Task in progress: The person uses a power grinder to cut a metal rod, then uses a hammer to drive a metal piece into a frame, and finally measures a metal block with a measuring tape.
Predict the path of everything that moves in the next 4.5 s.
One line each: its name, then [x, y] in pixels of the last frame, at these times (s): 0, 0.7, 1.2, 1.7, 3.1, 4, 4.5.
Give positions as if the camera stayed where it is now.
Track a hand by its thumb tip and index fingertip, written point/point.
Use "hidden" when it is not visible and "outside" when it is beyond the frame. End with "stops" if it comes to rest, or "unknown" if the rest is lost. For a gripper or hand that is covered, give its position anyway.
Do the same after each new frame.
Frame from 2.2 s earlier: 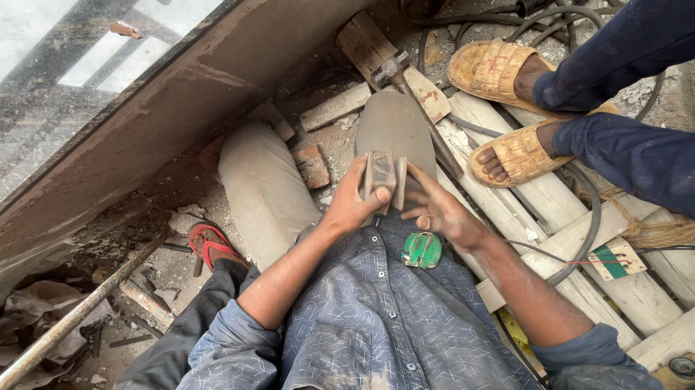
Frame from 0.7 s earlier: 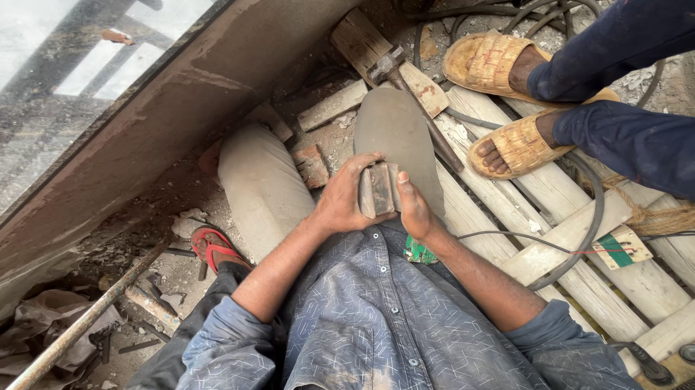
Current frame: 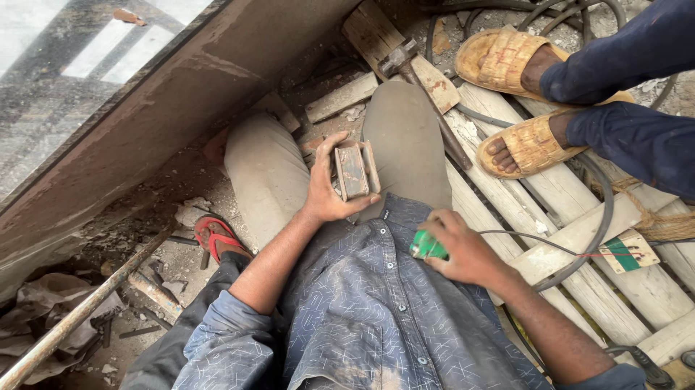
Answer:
stack of square brown blocks: [355, 171] [376, 180] [372, 172] [372, 168] [355, 174] [373, 110] outside
green measuring tape: [429, 245] [442, 192] [436, 193] [436, 195] [512, 182] [423, 232] [425, 231]
left hand: [375, 195]/[344, 133] [366, 195]/[394, 151] [359, 182]/[390, 148] [358, 178]/[393, 149] [357, 204]/[360, 144] [377, 149]/[363, 69] outside
right hand: [429, 263]/[421, 228] [431, 200]/[432, 182] [433, 195]/[430, 183] [431, 198]/[428, 180] [515, 203]/[486, 174] [415, 239]/[407, 219] [402, 235]/[402, 206]

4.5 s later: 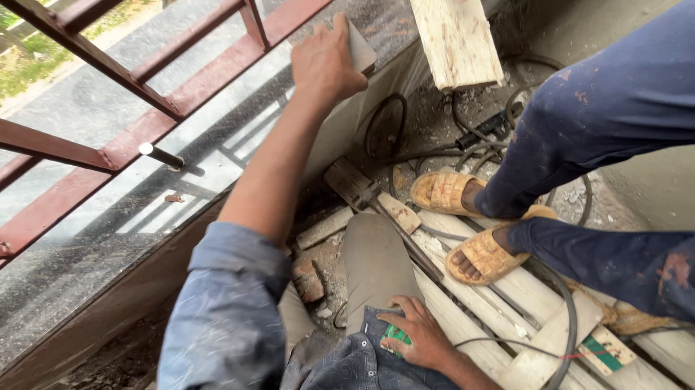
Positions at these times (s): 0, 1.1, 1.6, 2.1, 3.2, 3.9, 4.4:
stack of square brown blocks: [356, 48] [352, 14] [362, 12] stops
green measuring tape: [396, 338] [402, 336] [398, 337] [388, 345] [377, 348] [380, 344] [372, 343]
left hand: [353, 78]/[338, 26] [353, 42]/[314, 23] [357, 107]/[332, 70] outside unknown
right hand: [384, 347]/[381, 318] [386, 348]/[383, 315] [384, 345]/[382, 314] [389, 329]/[381, 308] [377, 313]/[367, 294] stops

